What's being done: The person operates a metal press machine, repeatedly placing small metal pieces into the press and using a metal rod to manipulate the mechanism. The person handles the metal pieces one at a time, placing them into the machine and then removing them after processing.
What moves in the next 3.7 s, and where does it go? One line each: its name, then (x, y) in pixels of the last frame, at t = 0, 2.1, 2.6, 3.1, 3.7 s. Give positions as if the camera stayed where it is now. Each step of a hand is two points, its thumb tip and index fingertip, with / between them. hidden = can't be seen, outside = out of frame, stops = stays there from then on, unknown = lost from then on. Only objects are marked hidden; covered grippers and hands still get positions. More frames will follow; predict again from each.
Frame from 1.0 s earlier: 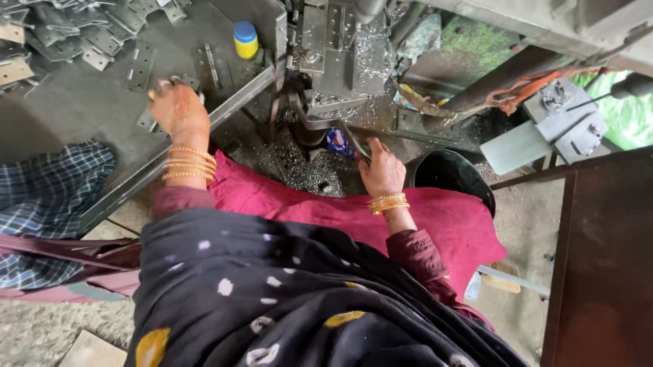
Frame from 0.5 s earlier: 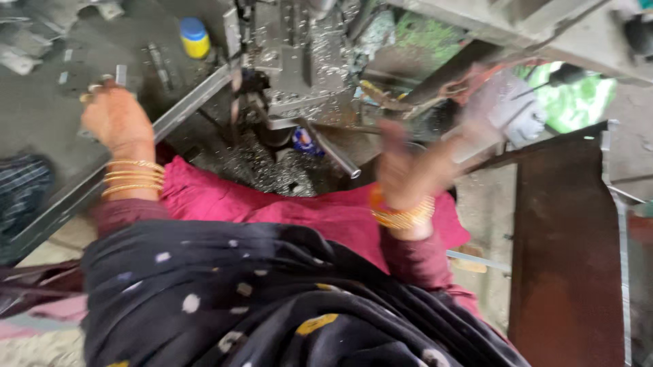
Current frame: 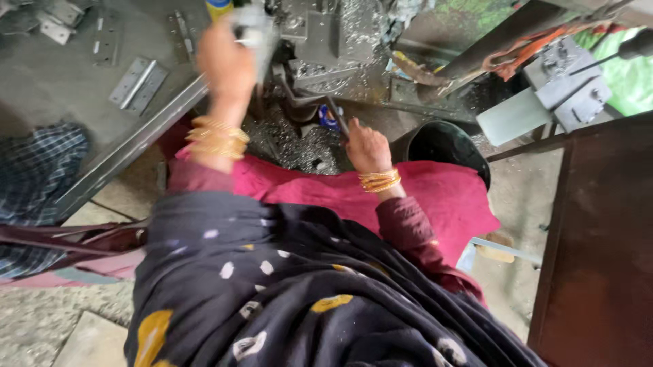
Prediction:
right hand: (348, 140)/(354, 123) (335, 144)/(346, 141) (340, 153)/(349, 140) (338, 137)/(350, 123) (351, 135)/(364, 124)

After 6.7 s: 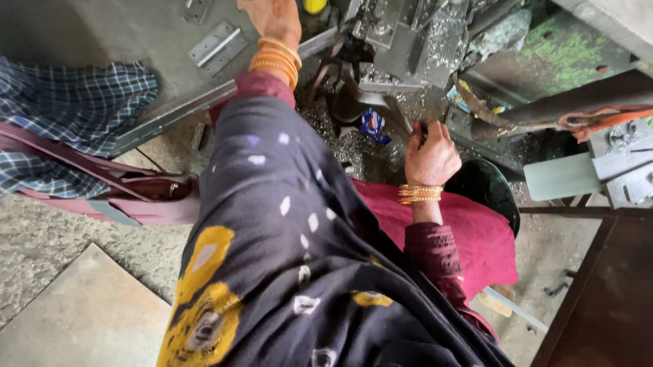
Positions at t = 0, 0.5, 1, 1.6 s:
metal press lever rod: (401, 116) (401, 113) (436, 99) (436, 99)
steel hinge: hidden hidden (329, 49) (376, 90)
right hand: (418, 124)/(427, 130) (419, 126)/(429, 127) (368, 111)/(394, 88) (382, 112)/(384, 91)

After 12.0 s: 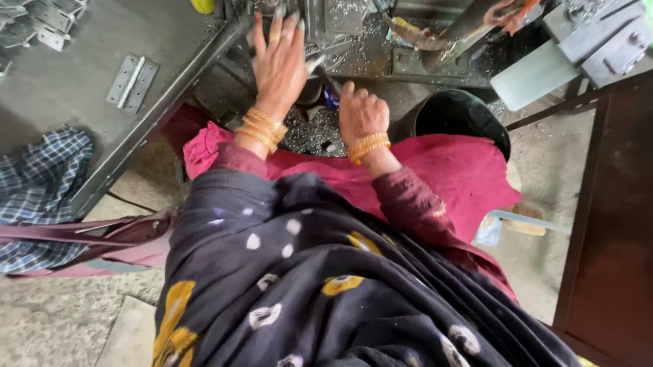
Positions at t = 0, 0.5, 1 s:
left hand: (314, 46)/(298, 17) (309, 15)/(307, 8) (308, 11)/(309, 6)
right hand: (350, 103)/(353, 85) (347, 99)/(350, 80) (339, 114)/(357, 102)

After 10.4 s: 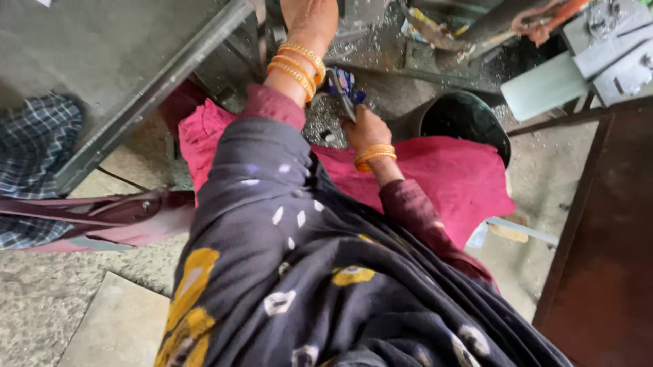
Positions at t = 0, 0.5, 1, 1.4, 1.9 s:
metal press lever rod: (343, 98) (340, 105) (350, 85) (361, 91) outside
right hand: (342, 118)/(358, 115) (347, 127)/(359, 112) (379, 62)/(387, 62) (389, 69)/(394, 71) (245, 256)/(234, 246)

